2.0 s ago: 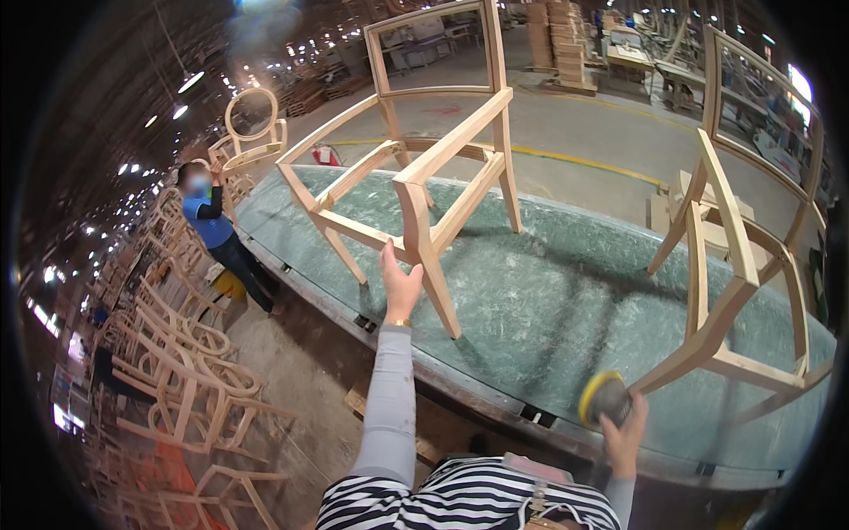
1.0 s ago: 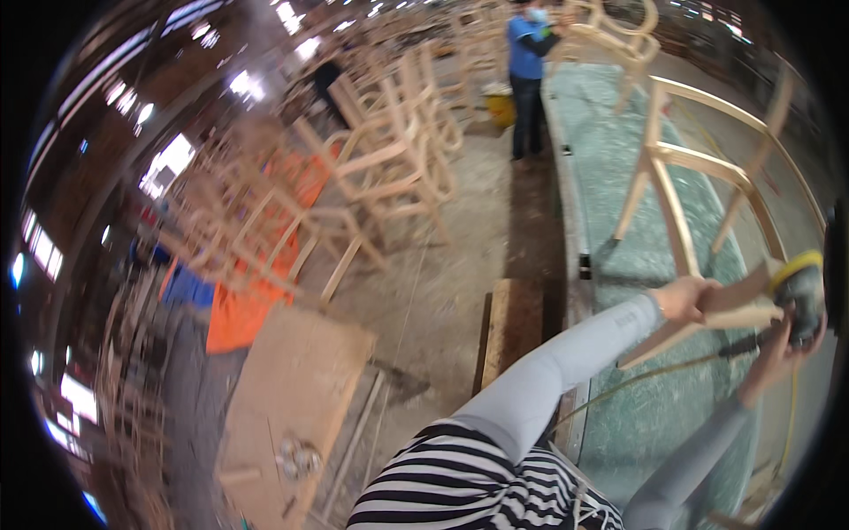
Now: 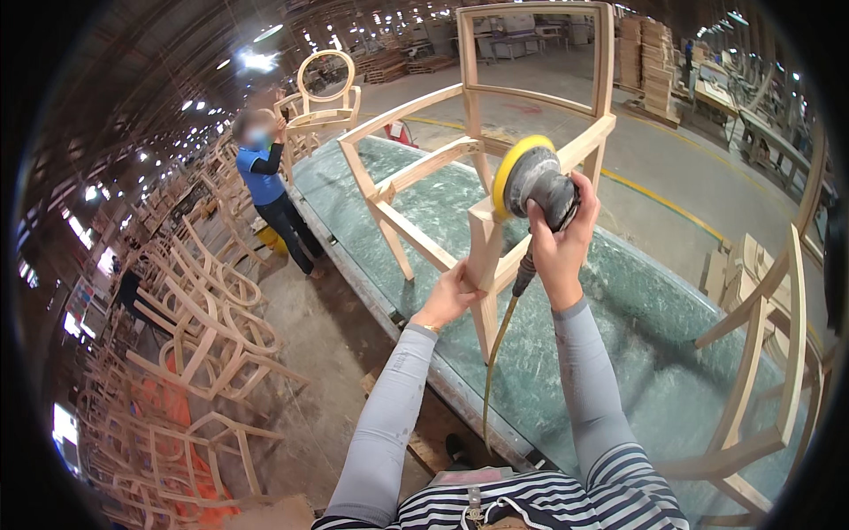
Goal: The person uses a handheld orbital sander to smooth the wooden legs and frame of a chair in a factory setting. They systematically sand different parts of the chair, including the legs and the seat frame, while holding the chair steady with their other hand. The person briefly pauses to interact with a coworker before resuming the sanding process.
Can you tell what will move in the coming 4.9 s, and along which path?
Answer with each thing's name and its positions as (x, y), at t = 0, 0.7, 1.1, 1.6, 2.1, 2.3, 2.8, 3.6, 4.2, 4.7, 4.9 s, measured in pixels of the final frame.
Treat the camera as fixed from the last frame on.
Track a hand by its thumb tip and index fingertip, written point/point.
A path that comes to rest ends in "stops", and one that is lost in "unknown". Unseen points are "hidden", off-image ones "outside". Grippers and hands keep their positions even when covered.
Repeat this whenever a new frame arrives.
orbital sander with yellow pad: (535, 184) (520, 192) (562, 187) (497, 261) (493, 254) (493, 276) (489, 268) (522, 200) (525, 198) (522, 193) (520, 203)
left hand: (484, 294)/(476, 256) (483, 296)/(475, 261) (464, 312)/(439, 273) (484, 350)/(477, 309) (481, 356)/(473, 311) (481, 357)/(476, 312) (478, 357)/(478, 314) (487, 323)/(478, 299) stops
right hand: (531, 206)/(571, 177) (522, 218)/(562, 184) (552, 210)/(595, 184) (492, 299)/(518, 266) (487, 296)/(515, 262) (485, 310)/(512, 280) (484, 307)/(508, 273) (518, 229)/(559, 195) (520, 221)/(565, 191) (516, 223)/(560, 191) (514, 230)/(558, 198)

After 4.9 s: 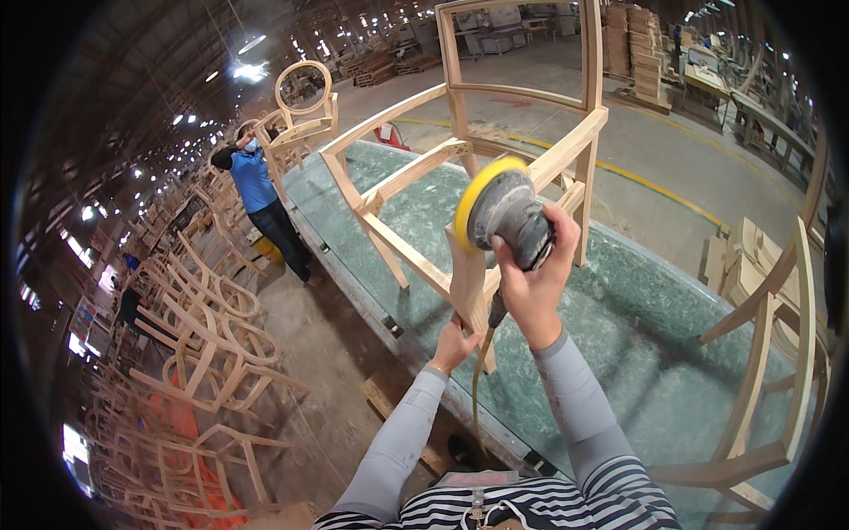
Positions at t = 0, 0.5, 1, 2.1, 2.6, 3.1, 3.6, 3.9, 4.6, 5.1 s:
orbital sander with yellow pad: (503, 212) (486, 268) (480, 283) (501, 223) (502, 221) (520, 206) (503, 214) (523, 206) (513, 223) (528, 212)
left hand: (482, 332)/(469, 308) (471, 349)/(474, 320) stops
right hand: (499, 241)/(545, 205) (482, 306)/(511, 273) (476, 320)/(502, 285) (500, 255)/(538, 217) (499, 252)/(540, 214) (514, 236)/(560, 202) (499, 247)/(542, 210) (518, 230)/(563, 198) (509, 248)/(552, 213) (521, 235)/(566, 204)

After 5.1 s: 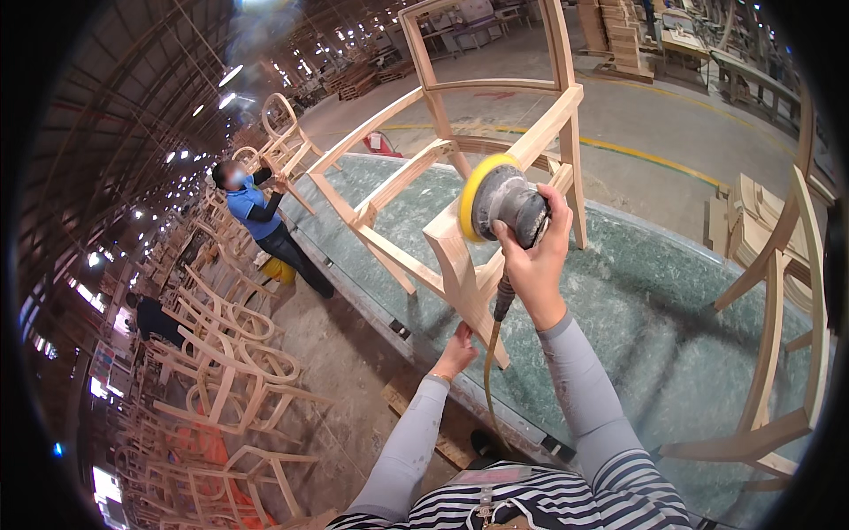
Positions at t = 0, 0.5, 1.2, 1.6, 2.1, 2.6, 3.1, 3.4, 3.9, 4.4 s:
orbital sander with yellow pad: (503, 201) (495, 214) (506, 206) (496, 213) (500, 211) (508, 207) (596, 256) (597, 292) (556, 271) (488, 216)
square-backed wooden armchair frame: (458, 178) (457, 178) (458, 177) (460, 176) (460, 176) (461, 177) (487, 183) (502, 182) (473, 180) (469, 178)
left hand: (477, 349)/(476, 314) (477, 353)/(476, 315) (476, 353)/(475, 316) (478, 352)/(479, 315) (477, 353)/(479, 317) (476, 357)/(476, 317) (446, 256)/(417, 219) (457, 232)/(437, 219) (435, 312)/(433, 280) (449, 324)/(455, 284)
right hand: (500, 225)/(540, 187) (497, 238)/(535, 198) (504, 230)/(541, 190) (496, 242)/(533, 201) (497, 238)/(536, 197) (508, 230)/(544, 190) (592, 264)/(627, 245) (594, 301)/(626, 282) (545, 298)/(588, 261) (486, 251)/(517, 208)

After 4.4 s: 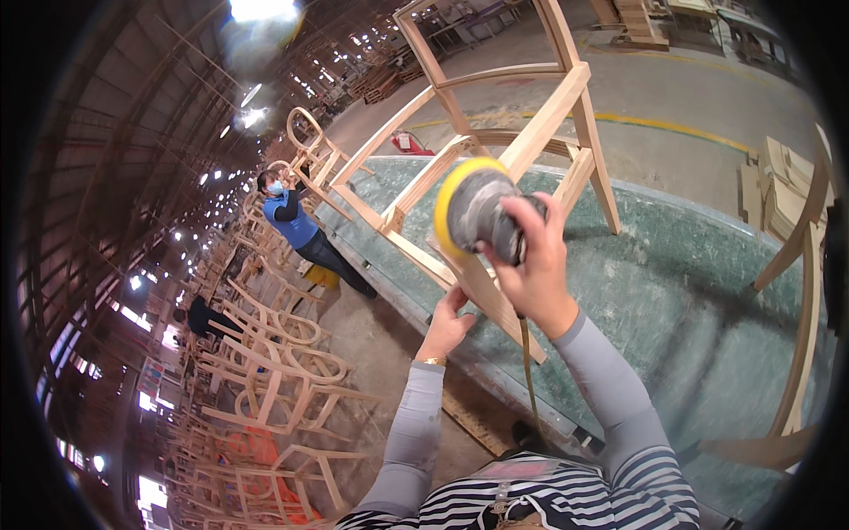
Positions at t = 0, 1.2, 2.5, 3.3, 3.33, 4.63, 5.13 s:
orbital sander with yellow pad: (482, 211) (483, 189) (315, 139) (297, 144) (298, 152) (279, 173) (292, 174)
square-backed wooden armchair frame: (478, 172) (474, 179) (421, 158) (395, 155) (392, 156) (380, 173) (371, 167)
left hand: (471, 317)/(476, 278) (486, 315)/(473, 274) (394, 224)/(367, 205) (385, 210)/(360, 193) (383, 210)/(359, 194) (377, 233)/(351, 218) (368, 218)/(345, 207)
right hand: (486, 245)/(507, 200) (496, 223)/(512, 172) (343, 150)/(303, 144) (319, 143)/(286, 146) (319, 149)/(287, 154) (295, 174)/(272, 181) (306, 169)/(282, 179)

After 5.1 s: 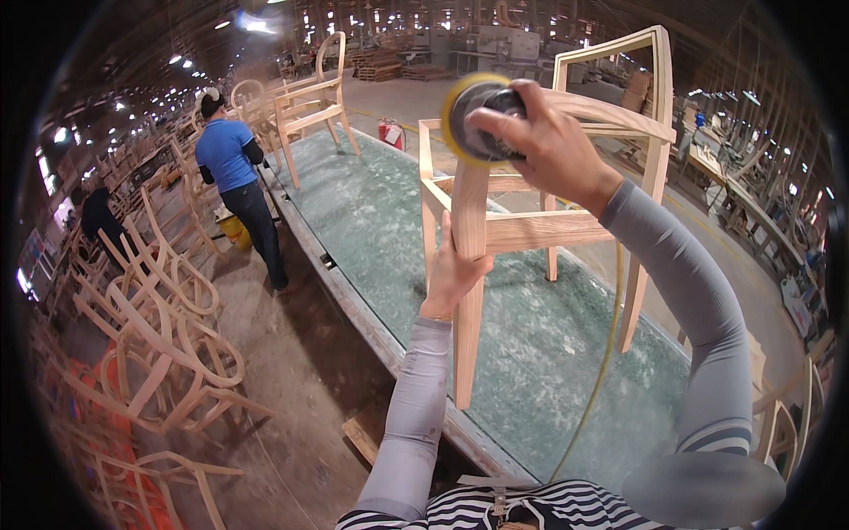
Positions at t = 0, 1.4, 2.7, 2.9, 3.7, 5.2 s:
orbital sander with yellow pad: (484, 119) (448, 84) (469, 77) (485, 124) (488, 200) (489, 170)
square-backed wooden armchair frame: (533, 189) (537, 192) (542, 194) (541, 195) (552, 183) (550, 179)
left hand: (490, 255)/(443, 209) (490, 261)/(446, 212) (495, 263)/(449, 214) (498, 266)/(452, 214) (491, 287)/(453, 222) (488, 301)/(470, 251)
right hand: (510, 133)/(469, 111) (464, 96)/(420, 69) (486, 99)/(447, 73) (506, 142)/(472, 120) (480, 231)/(500, 177) (486, 214)/(496, 153)

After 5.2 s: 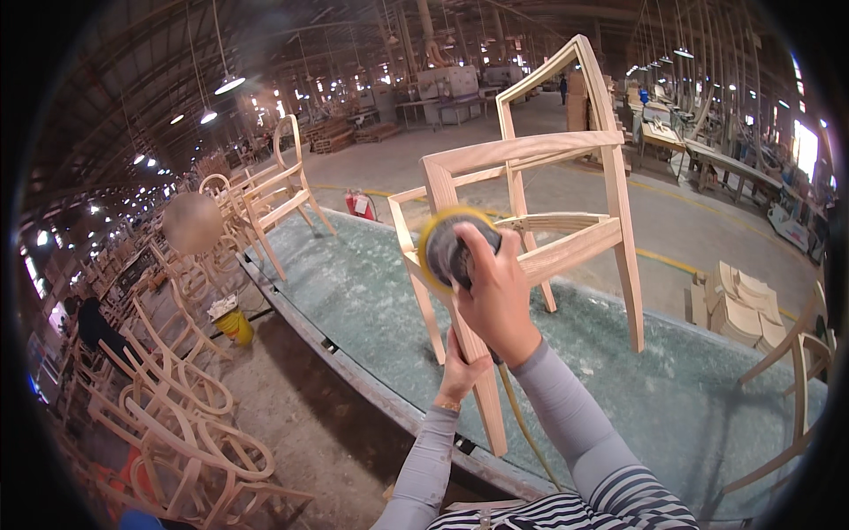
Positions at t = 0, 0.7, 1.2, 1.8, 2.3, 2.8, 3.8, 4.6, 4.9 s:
orbital sander with yellow pad: (459, 249) (456, 213) (457, 246) (482, 167) (502, 161) (516, 173) (480, 170) (502, 167) (540, 171)
left hand: (491, 357)/(462, 315) (498, 364)/(470, 324) (498, 369)/(469, 330) (503, 374)/(473, 334) stops
right hand: (467, 288)/(461, 234) (460, 249)/(461, 191) (466, 284)/(455, 227) (490, 184)/(502, 126) (503, 173)/(521, 121) (516, 185)/(537, 136) (487, 187)/(495, 130) (503, 182)/(520, 130) (542, 180)/(570, 134)

